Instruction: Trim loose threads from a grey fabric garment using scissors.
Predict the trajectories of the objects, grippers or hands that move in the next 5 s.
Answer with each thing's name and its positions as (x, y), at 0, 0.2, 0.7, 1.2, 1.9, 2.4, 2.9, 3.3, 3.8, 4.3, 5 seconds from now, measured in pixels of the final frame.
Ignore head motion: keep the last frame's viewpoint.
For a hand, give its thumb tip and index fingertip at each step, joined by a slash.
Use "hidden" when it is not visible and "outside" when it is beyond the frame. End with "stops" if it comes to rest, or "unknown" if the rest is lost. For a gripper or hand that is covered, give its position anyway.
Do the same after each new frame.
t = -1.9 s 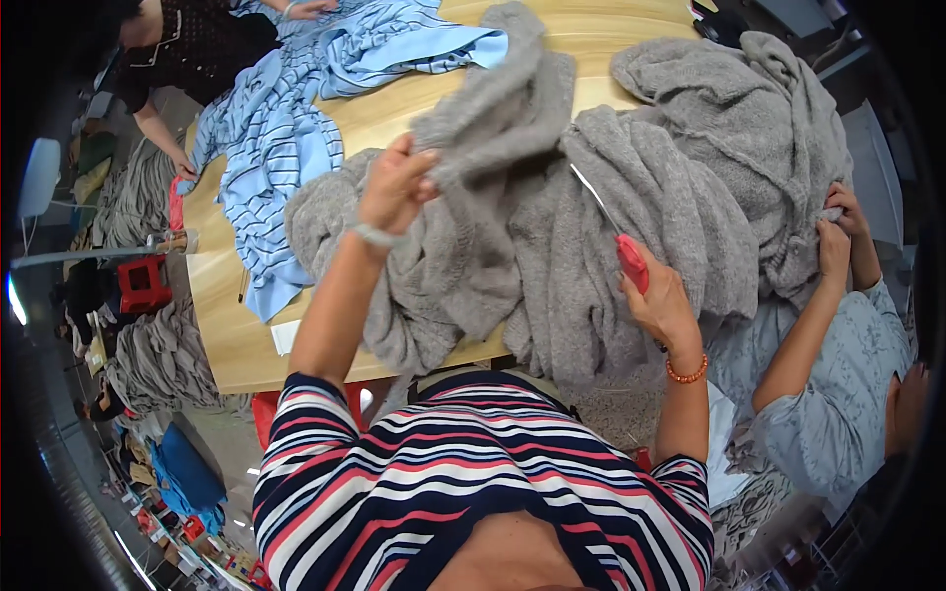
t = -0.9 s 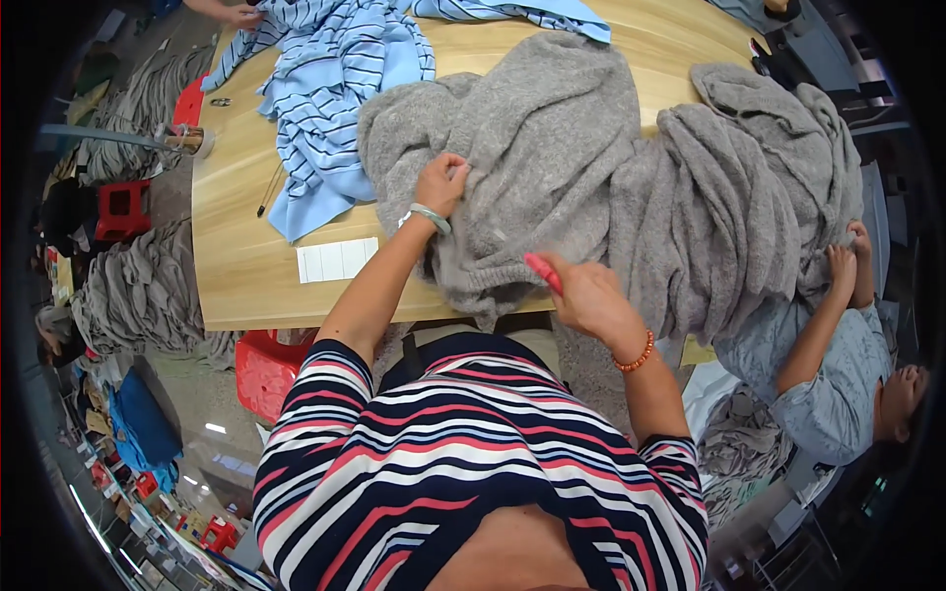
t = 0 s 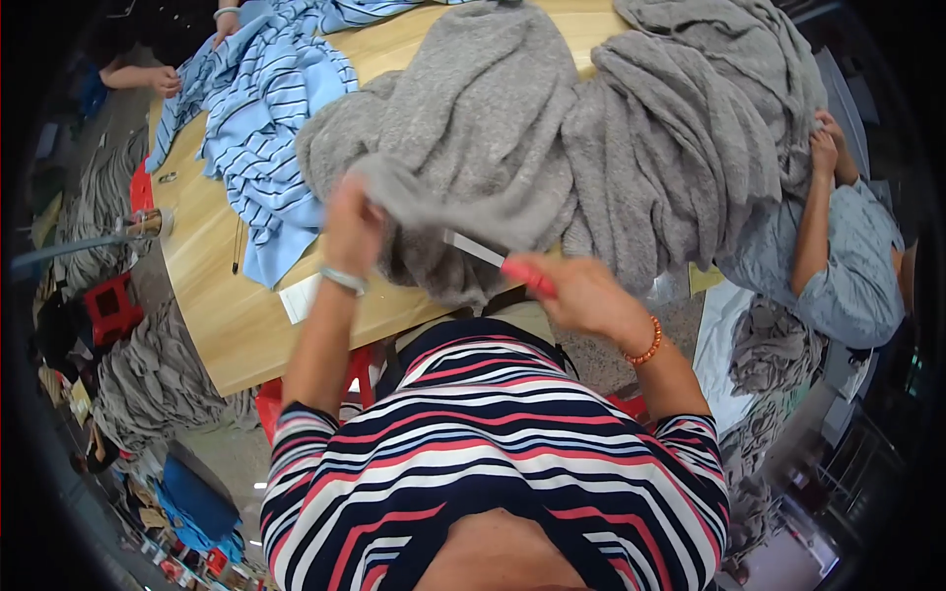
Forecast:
red-handled cutting tool: (511, 267) (593, 210) (597, 225) (572, 183) (578, 208) (490, 205) (540, 286) (540, 226) (523, 194) (485, 155) (508, 210)
grey knit cardigan: (480, 140) (486, 102) (491, 94) (574, 58) (489, 142) (492, 137) (487, 134) (481, 140) (479, 130) (485, 143) (483, 142)
left hand: (357, 175)/(364, 178) (247, 68)/(262, 51) (495, 159)/(488, 146) (637, 271)/(637, 206) (365, 96)/(359, 99) (391, 71)/(379, 65) (357, 94)/(341, 86) (469, 162)/(447, 127) (403, 120)/(376, 94) (415, 120)/(400, 95) (424, 159)/(415, 133)
right hand: (538, 299)/(515, 271) (594, 241)/(590, 202) (607, 253)/(602, 218) (581, 194)/(566, 154) (585, 232)/(580, 202) (503, 226)/(498, 205) (562, 296)/(556, 286) (563, 243)/(552, 223) (543, 214)/(536, 194) (504, 180)/(512, 165) (526, 237)/(524, 212)

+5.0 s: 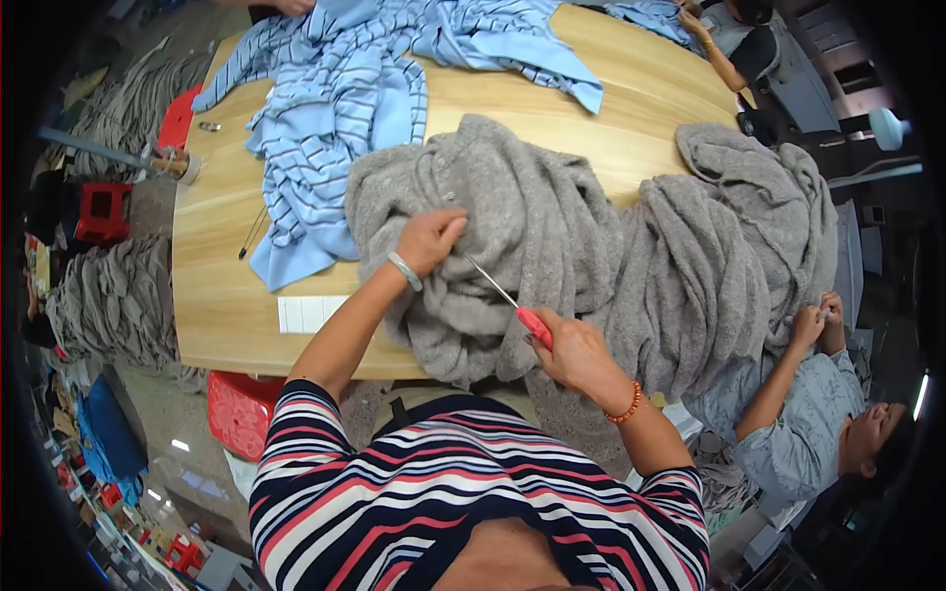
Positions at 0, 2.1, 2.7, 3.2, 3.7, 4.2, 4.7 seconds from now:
red-handled cutting tool: (523, 313) (770, 389) (727, 318) (705, 343) (578, 310) (581, 330) (534, 297)
grey knit cardigan: (517, 236) (799, 361) (701, 274) (693, 278) stops
grey knit cardigan: (384, 214) (384, 214) (384, 214) (458, 251) (486, 256) (478, 262) (464, 268)
left hand: (459, 231)/(459, 201) (902, 273)/(906, 268) (692, 282)/(704, 253) (432, 235)/(417, 211) (518, 310)/(519, 277) (535, 282)/(534, 241) (522, 303)/(536, 265)
right hand: (531, 343)/(535, 319) (752, 387)/(770, 368) (719, 327)/(733, 310) (690, 348)/(708, 325) (577, 335)/(583, 304) (581, 355)/(588, 326) (544, 318)/(546, 299)

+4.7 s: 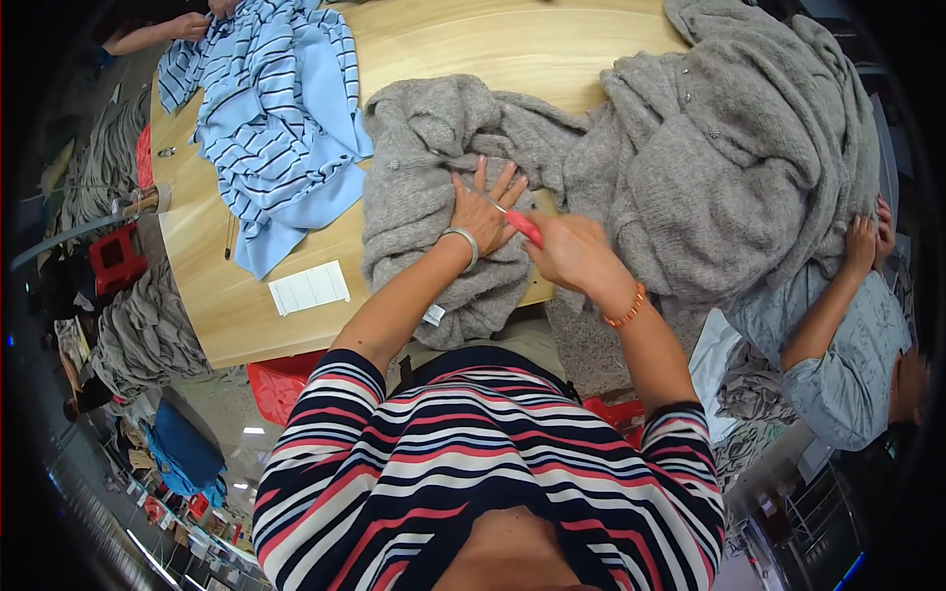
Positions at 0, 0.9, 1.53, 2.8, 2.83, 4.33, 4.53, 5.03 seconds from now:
red-handled cutting tool: (516, 220) (510, 214) (475, 227) (531, 231) (525, 237) (606, 189) (606, 207) (573, 203)
grey knit cardigan: (443, 199) (439, 202) (445, 206) (453, 198) (453, 197) (416, 222) (439, 217) (455, 219)
left hand: (516, 224)/(523, 179) (516, 220)/(522, 181) (462, 190)/(457, 155) (465, 173)/(470, 167) (465, 171)/(469, 166) (532, 302)/(531, 295) (499, 255)/(500, 239) (457, 90)/(451, 91)
right hand: (531, 242)/(532, 220) (529, 241)/(524, 214) (502, 253)/(500, 231) (545, 257)/(550, 245) (543, 259)/(549, 246) (591, 216)/(599, 186) (593, 230)/(604, 204) (570, 229)/(575, 206)

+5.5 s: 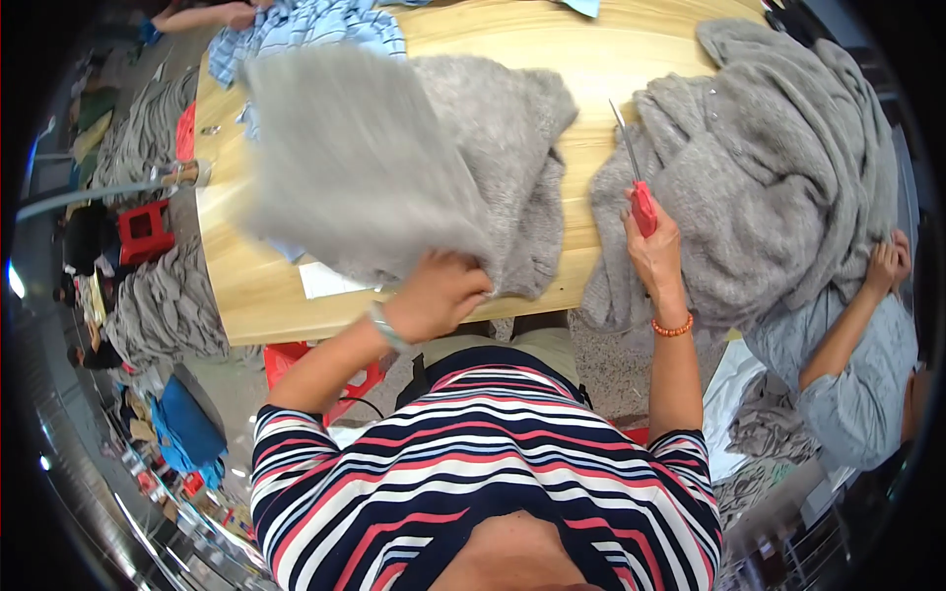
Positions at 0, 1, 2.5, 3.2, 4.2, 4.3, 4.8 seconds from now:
red-handled cutting tool: (640, 189) (577, 191) (571, 270) (519, 322) (573, 258) (545, 279) (517, 293)
grey knit cardigan: (429, 177) (478, 195) (471, 197) (464, 203) (471, 212) (478, 206) (463, 224)
left hand: (475, 301)/(484, 287) (446, 138)/(424, 120) (528, 194)/(533, 150) (472, 259)/(471, 219) (491, 218)/(489, 181) (480, 221)/(479, 188) (446, 226)/(451, 199)
right hand: (628, 214)/(630, 193) (579, 214)/(578, 193) (580, 300)/(587, 276) (535, 339)/(542, 321) (573, 293)/(586, 280) (554, 309)/(567, 294) (526, 321)/(534, 302)

